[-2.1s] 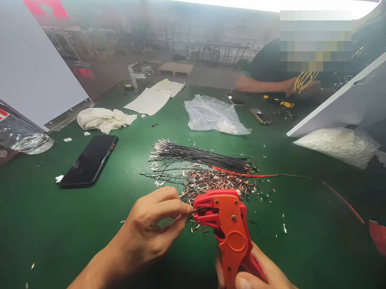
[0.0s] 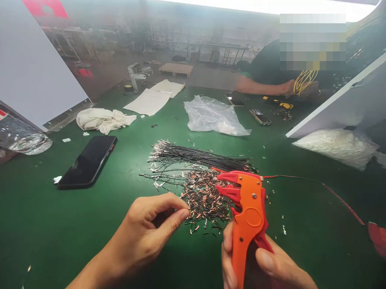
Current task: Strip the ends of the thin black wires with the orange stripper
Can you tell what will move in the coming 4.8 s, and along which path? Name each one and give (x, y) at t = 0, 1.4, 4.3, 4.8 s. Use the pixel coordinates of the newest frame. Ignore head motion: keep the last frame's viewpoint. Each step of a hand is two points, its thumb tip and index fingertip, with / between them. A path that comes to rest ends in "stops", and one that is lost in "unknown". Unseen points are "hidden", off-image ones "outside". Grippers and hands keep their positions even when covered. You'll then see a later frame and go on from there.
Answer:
orange wire stripper: (249, 215) (247, 204) hidden hidden
thin black wire: (191, 211) (220, 239) (196, 213) (196, 212)
left hand: (185, 211)/(187, 223) (207, 247)/(218, 250) (177, 210)/(191, 213) (186, 211)/(192, 209)
right hand: (259, 256)/(230, 249) (225, 236)/(225, 221) unknown

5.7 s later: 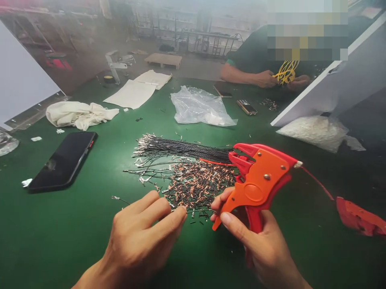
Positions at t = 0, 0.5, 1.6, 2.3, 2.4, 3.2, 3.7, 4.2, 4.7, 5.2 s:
orange wire stripper: (256, 185) (245, 186) (197, 208) (214, 184) (219, 182) (220, 186) (233, 181) (230, 180) (236, 178) (237, 176)
thin black wire: (188, 213) (197, 217) (148, 231) (140, 230) (137, 225) (198, 223) (175, 215) (182, 217) (200, 218) (197, 207)
left hand: (176, 212)/(185, 214) (180, 222)/(189, 218) (191, 242)/(201, 261) (186, 230)/(191, 230) (186, 227)/(190, 227) (188, 227)/(198, 230) unknown
right hand: (222, 209)/(221, 204) (215, 214)/(214, 206) (198, 218)/(198, 208) (218, 196)/(212, 186) (217, 193)/(214, 184) (202, 217)/(203, 207) (213, 206)/(212, 199) (210, 208)/(210, 199) (216, 203)/(216, 195) (217, 202)/(216, 192)

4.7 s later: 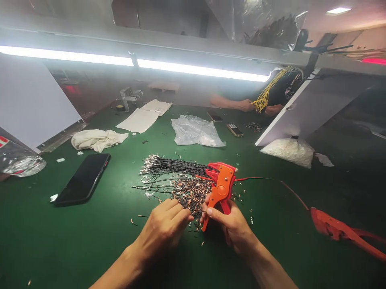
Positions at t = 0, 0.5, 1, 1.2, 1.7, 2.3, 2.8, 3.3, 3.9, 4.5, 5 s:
orange wire stripper: (221, 189) (221, 187) (224, 187) (226, 188) (228, 195) (216, 203) (202, 207) (205, 205) (204, 204) (206, 204) (204, 214)
thin black wire: (195, 220) (194, 214) (192, 211) (185, 206) (178, 200) (170, 200) (174, 198) (181, 209) (192, 210) (187, 207) (185, 213)
left hand: (189, 215)/(190, 220) (187, 207)/(190, 212) (185, 207)/(190, 209) (178, 204)/(185, 204) (171, 203)/(180, 201) (165, 208)/(171, 203) (167, 207)/(174, 201) (173, 215)/(179, 209) (197, 241)/(193, 217) (172, 215)/(185, 204) (178, 218)/(186, 222)
right hand: (206, 208)/(207, 203) (207, 207)/(207, 201) (213, 201)/(210, 199) (215, 201)/(212, 199) (212, 213)/(209, 210) (210, 238)/(198, 222) (204, 237)/(192, 225) (212, 257)/(188, 216) (201, 256)/(187, 221) (218, 257)/(194, 220) (218, 253)/(194, 242)

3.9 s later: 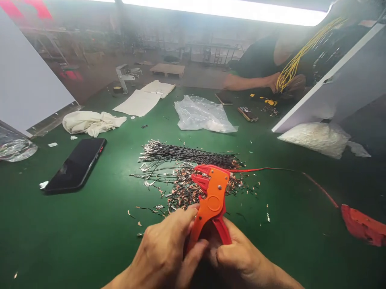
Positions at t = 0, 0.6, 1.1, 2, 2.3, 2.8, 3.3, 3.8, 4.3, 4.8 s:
orange wire stripper: (213, 201) (217, 201) (214, 215) (216, 210) (214, 203) (212, 200) (210, 212) (212, 208) (216, 202) (215, 218)
thin black wire: (198, 207) (192, 203) (189, 211) (193, 213) (190, 208) (175, 196) (185, 213) (188, 212) (171, 216) (169, 192)
left hand: (203, 247)/(200, 217) (172, 212)/(189, 199) (180, 217)/(191, 222) (185, 221)/(196, 226) (183, 212)/(188, 220) (167, 205)/(175, 198) (175, 217)/(182, 224) (179, 215)/(184, 218) (199, 235)/(194, 214) (162, 200)/(167, 199)
right hand: (209, 267)/(191, 220) (233, 272)/(200, 221) (234, 270)/(200, 251) (225, 231)/(218, 262) (221, 211)/(211, 240) (221, 235)/(201, 228) (227, 263)/(195, 258) (229, 259)/(198, 250) (227, 276)/(196, 221) (222, 273)/(195, 244)

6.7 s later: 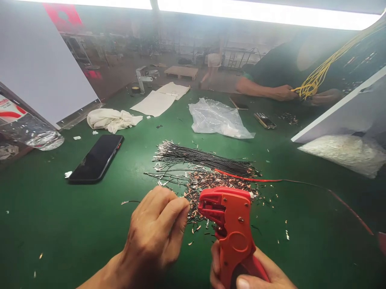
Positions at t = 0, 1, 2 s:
left hand: (182, 206)/(188, 210) (185, 205)/(191, 207) (183, 205)/(194, 204)
right hand: (242, 288)/(218, 272) (242, 270)/(232, 279) (240, 274)/(223, 276)

